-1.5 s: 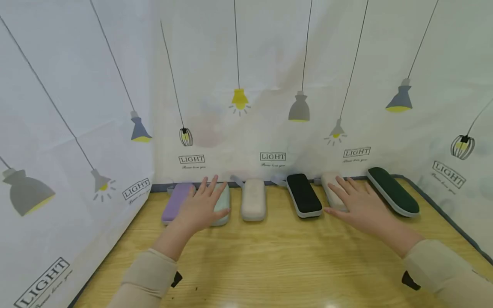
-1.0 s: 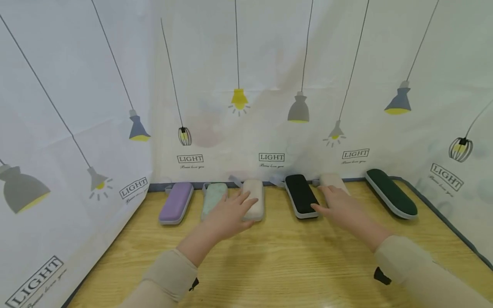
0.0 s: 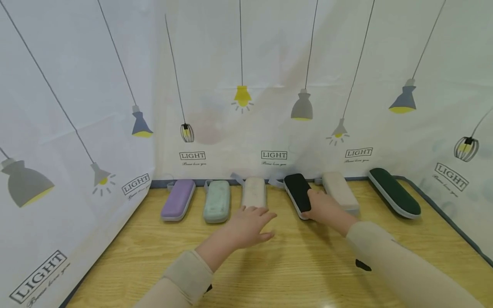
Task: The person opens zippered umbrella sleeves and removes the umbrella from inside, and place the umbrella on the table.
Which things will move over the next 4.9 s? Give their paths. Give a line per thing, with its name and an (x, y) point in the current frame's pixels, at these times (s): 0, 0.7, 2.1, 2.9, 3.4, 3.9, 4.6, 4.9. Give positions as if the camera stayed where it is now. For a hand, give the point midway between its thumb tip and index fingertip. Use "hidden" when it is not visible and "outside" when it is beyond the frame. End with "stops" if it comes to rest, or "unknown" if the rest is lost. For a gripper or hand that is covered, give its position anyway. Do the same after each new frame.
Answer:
black zippered umbrella case: (300, 196) (305, 217) (302, 229) (303, 229) (301, 229) (301, 230) (298, 233) (295, 235)
left hand: (274, 221) (271, 225) (269, 230) (271, 236) (269, 229) (268, 232) (258, 235) (259, 233)
right hand: (303, 203) (311, 224) (310, 228) (308, 229) (306, 229) (306, 226) (305, 227) (303, 222)

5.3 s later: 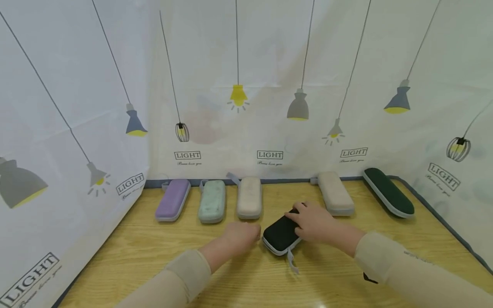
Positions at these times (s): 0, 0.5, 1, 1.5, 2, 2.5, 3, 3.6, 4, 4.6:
left hand: (256, 235) (260, 237) (264, 235) (266, 236) (274, 237) (270, 231) (248, 231) (251, 239) stops
right hand: (287, 218) (274, 232) (279, 239) (272, 230) (283, 228) (288, 237) (298, 240) (291, 229) (264, 233) (263, 239)

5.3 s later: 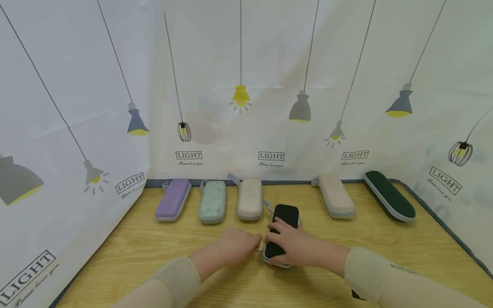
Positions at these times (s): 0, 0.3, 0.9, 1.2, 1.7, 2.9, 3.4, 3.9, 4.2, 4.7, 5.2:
black zippered umbrella case: (282, 235) (283, 235) (289, 236) (293, 237) (300, 235) (300, 232) (298, 232) (295, 233) stops
left hand: (256, 244) (261, 242) (265, 229) (268, 221) (280, 217) (302, 216) (293, 218) (281, 220) stops
right hand: (267, 249) (271, 251) (282, 254) (287, 256) (291, 247) (303, 227) (304, 218) (296, 220) (298, 219) (298, 218) (302, 212)

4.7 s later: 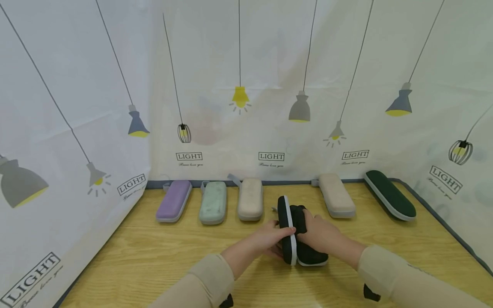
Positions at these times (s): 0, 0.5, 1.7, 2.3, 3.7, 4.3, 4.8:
black zippered umbrella case: (297, 234) (294, 232) (289, 226) (287, 219) (287, 199) stops
black folded umbrella: (308, 234) (307, 230) (326, 232) (318, 220) (310, 197) stops
left hand: (287, 222) (284, 220) (273, 215) (270, 213) (270, 197) (267, 194) (278, 191)
right hand: (298, 218) (302, 212) (322, 235) (318, 228) (311, 204) (317, 199) (327, 200)

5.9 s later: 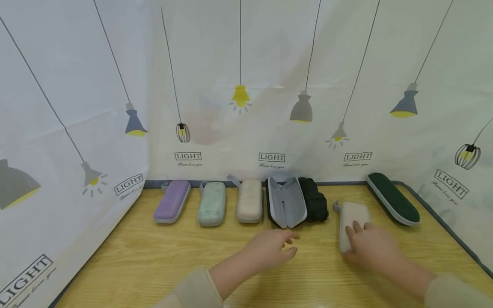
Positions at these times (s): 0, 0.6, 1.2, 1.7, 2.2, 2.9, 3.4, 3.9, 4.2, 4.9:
cream zippered umbrella case: (355, 229) (350, 254) (321, 263) (300, 262) (291, 254) (286, 253) (282, 251) (282, 253) (282, 254) (277, 255)
left hand: (298, 240) (281, 270) (261, 264) (261, 248) (261, 252) (257, 248) (250, 253) (245, 247) (247, 242) (237, 252)
right hand: (341, 240) (333, 266) (317, 281) (309, 276) (300, 262) (289, 258) (284, 250) (287, 250) (287, 249) (253, 258)

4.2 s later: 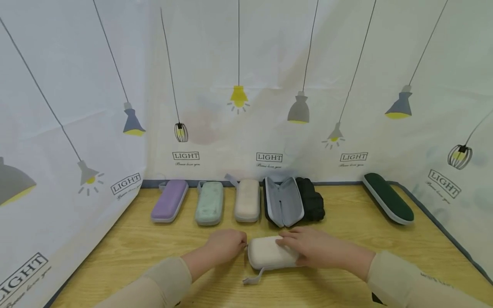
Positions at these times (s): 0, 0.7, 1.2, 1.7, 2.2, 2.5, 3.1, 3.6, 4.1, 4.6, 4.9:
cream zippered umbrella case: (279, 252) (274, 254) (256, 254) (255, 255) (258, 258) (263, 258) (263, 256) (264, 256) (267, 258) stops
left hand: (245, 242) (235, 251) (222, 257) (228, 255) (238, 254) (242, 256) (250, 260) (235, 248) (228, 246) (233, 241) (233, 242)
right hand: (285, 248) (251, 257) (232, 264) (238, 271) (249, 279) (258, 279) (257, 255) (264, 255) (273, 256) (279, 252) (268, 254)

